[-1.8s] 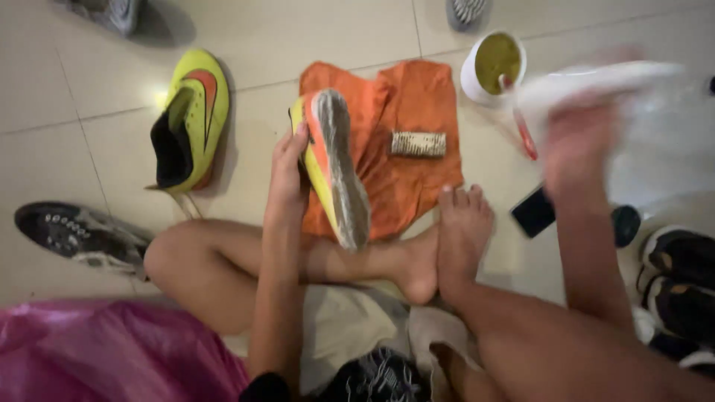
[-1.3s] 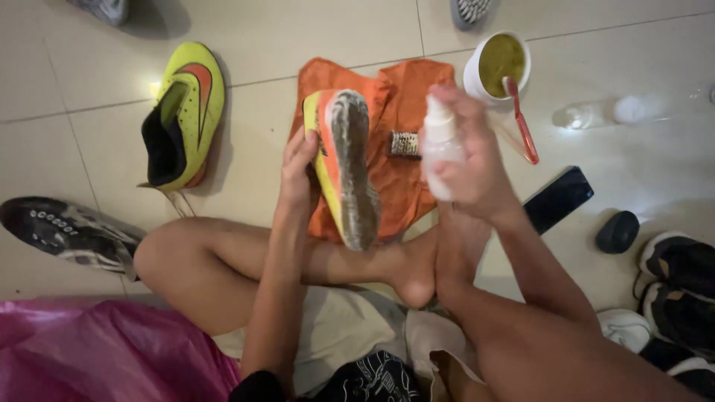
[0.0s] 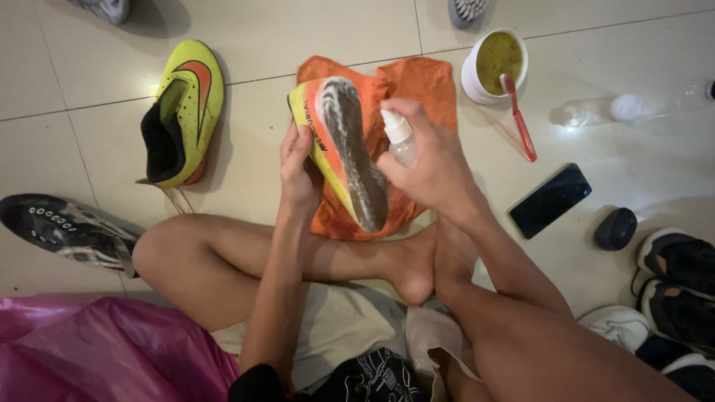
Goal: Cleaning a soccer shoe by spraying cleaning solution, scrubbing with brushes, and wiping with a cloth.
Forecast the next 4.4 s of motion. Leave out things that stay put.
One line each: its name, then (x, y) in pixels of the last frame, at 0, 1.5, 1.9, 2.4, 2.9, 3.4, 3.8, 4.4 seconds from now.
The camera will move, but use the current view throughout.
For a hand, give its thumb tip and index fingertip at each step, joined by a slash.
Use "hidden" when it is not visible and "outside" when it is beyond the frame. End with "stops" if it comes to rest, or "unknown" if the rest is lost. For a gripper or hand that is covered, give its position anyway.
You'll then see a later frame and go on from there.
yellow and orange soccer shoe: (342, 152) (326, 136) (323, 131) (327, 134) (330, 147) (326, 153) (351, 181) (347, 203)
small white spray bottle: (401, 142) (407, 176) (408, 171) (460, 132) (505, 143) (497, 142) stops
wooden scrub brush: (419, 136) (419, 136) (419, 136) (419, 136) (419, 136) (415, 140) (444, 116) (382, 157)
left hand: (302, 130)/(314, 107) (279, 105)/(280, 106) (270, 99)/(260, 114) (268, 104)/(269, 105) (284, 103)/(289, 105) (290, 105)/(299, 110) (336, 122)/(340, 135) (343, 123)/(357, 142)
right hand: (382, 159)/(382, 103) (406, 188)/(395, 148) (409, 186)/(401, 146) (438, 143)/(464, 99) (477, 139)/(535, 101) (434, 161)/(421, 112) (436, 144)/(459, 88) (377, 176)/(359, 145)

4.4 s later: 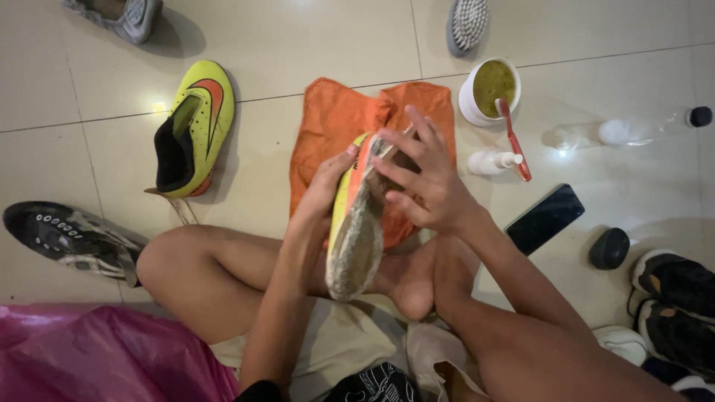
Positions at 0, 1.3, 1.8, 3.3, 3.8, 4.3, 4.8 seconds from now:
wooden scrub brush: (391, 173) (409, 159) (406, 159) (400, 183) (409, 160) (391, 208) (378, 232)
left hand: (353, 142)/(364, 160) (369, 155)/(372, 173) (368, 151)/(374, 167) (370, 153)/(372, 169) (369, 151)/(377, 164) (366, 151)/(369, 169) (365, 152)/(367, 168)
right hand: (385, 192)/(369, 163) (401, 181)/(396, 132) (398, 185)/(392, 143) (386, 214)/(376, 170) (393, 192)/(391, 149) (377, 235)/(373, 196) (370, 264)/(357, 226)

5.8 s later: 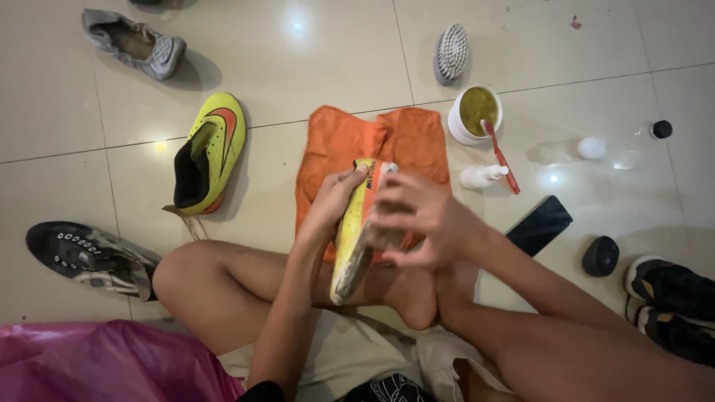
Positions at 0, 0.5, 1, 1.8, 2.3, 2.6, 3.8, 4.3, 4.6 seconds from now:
yellow and orange soccer shoe: (355, 229) (352, 233) (355, 228) (354, 219) (357, 218) (359, 215) (363, 223) (367, 224) (355, 187)
wooden scrub brush: (387, 223) (381, 216) (375, 239) (374, 238) (375, 253) (387, 231) (405, 203) (420, 177) (401, 210)
left hand: (365, 169)/(370, 185) (365, 169)/(368, 187) (362, 168)/(366, 184) (361, 157)/(366, 173) (361, 160)/(366, 174) (359, 156)/(366, 172) (373, 168)/(376, 190) (368, 162)/(375, 179) (349, 164)/(350, 153)
right hand: (380, 253)/(371, 220) (371, 245)/(366, 214) (370, 271)/(358, 238) (368, 275)/(356, 242) (369, 283)/(357, 253) (377, 264)/(369, 232) (390, 236)/(390, 211) (403, 211)/(407, 182) (391, 235)/(391, 201)

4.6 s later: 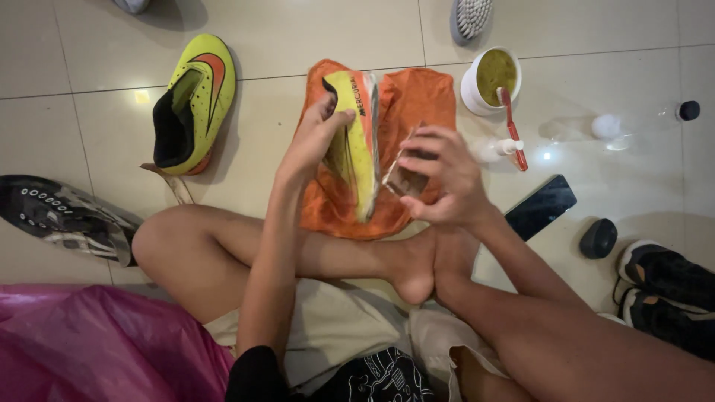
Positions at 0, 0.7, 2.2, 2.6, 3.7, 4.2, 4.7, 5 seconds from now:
yellow and orange soccer shoe: (355, 142) (349, 137) (359, 147) (362, 152) stops
wooden scrub brush: (408, 170) (392, 185) (382, 198) (379, 215) (384, 218) (390, 201) (399, 205) (385, 208)
left hand: (351, 115)/(351, 103) (344, 112)/(337, 106) (361, 120)/(342, 118) (364, 124)/(346, 118) (365, 121)/(350, 125) (361, 117)/(349, 113) (364, 119)/(354, 113) (364, 121)/(355, 117)
right hand: (395, 197)/(397, 159) (388, 202)/(387, 170) (377, 219)/(367, 196) (367, 238)/(357, 223) (373, 236)/(361, 229) (443, 207)/(423, 200) (456, 210)/(443, 209) (371, 230)/(363, 220)

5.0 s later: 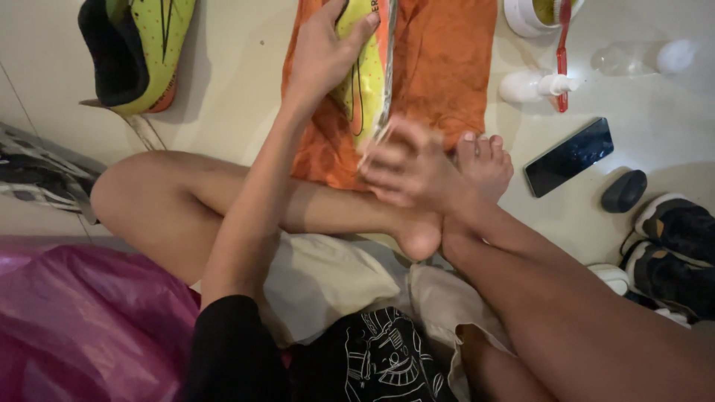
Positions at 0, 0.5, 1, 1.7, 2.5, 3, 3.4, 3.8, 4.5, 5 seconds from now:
yellow and orange soccer shoe: (370, 70) (363, 69) (364, 77) (367, 69) (366, 72) (364, 70) (360, 81) stops
wooden scrub brush: (391, 145) (401, 109) (384, 131) (397, 91) (407, 52) (412, 19) outside (420, 1) (419, 7) (416, 51)
left hand: (371, 20)/(359, 13) (362, 19)/(358, 9) (374, 37)/(365, 33) (371, 31)/(364, 29) (374, 36)/(358, 36) (371, 38)/(353, 41) (369, 44)/(348, 53) stops
right hand: (372, 171)/(363, 160) (376, 147)/(378, 115) (367, 172)/(367, 133) (391, 136)/(385, 96) (405, 100)/(402, 52) (400, 90)/(405, 10) (408, 66)/outside (406, 67)/outside (408, 73)/outside (415, 97)/(406, 28)

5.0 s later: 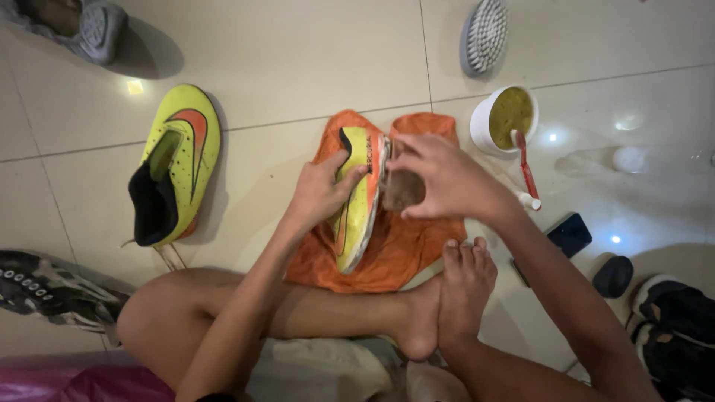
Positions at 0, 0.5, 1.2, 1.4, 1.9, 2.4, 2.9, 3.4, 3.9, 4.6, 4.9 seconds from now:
yellow and orange soccer shoe: (359, 199) (358, 197) (359, 196) (359, 196) (358, 202) (410, 219) (422, 220) (425, 213) (410, 208) (401, 241) (399, 240)
wooden scrub brush: (402, 179) (397, 149) (400, 152) (399, 158) (410, 181) (568, 199) (499, 260) (505, 240) (457, 264) (475, 228) (444, 256)
left hand: (365, 170)/(348, 176) (366, 168)/(348, 174) (367, 167)/(350, 174) (370, 168)/(352, 174) (380, 165)/(362, 175) (426, 191)/(410, 210) (460, 221)/(437, 230) (456, 214)/(439, 228) (440, 202)/(424, 217) (427, 181)/(421, 211) (418, 176)/(411, 210)
right hand: (406, 213)/(392, 164) (400, 194)/(396, 127) (402, 193)/(391, 132) (407, 194)/(392, 135) (416, 233)/(406, 154) (531, 273)/(577, 179) (462, 305)/(501, 242) (455, 288)/(503, 226) (427, 289)/(453, 251) (441, 263)/(461, 228) (424, 286)/(431, 252)

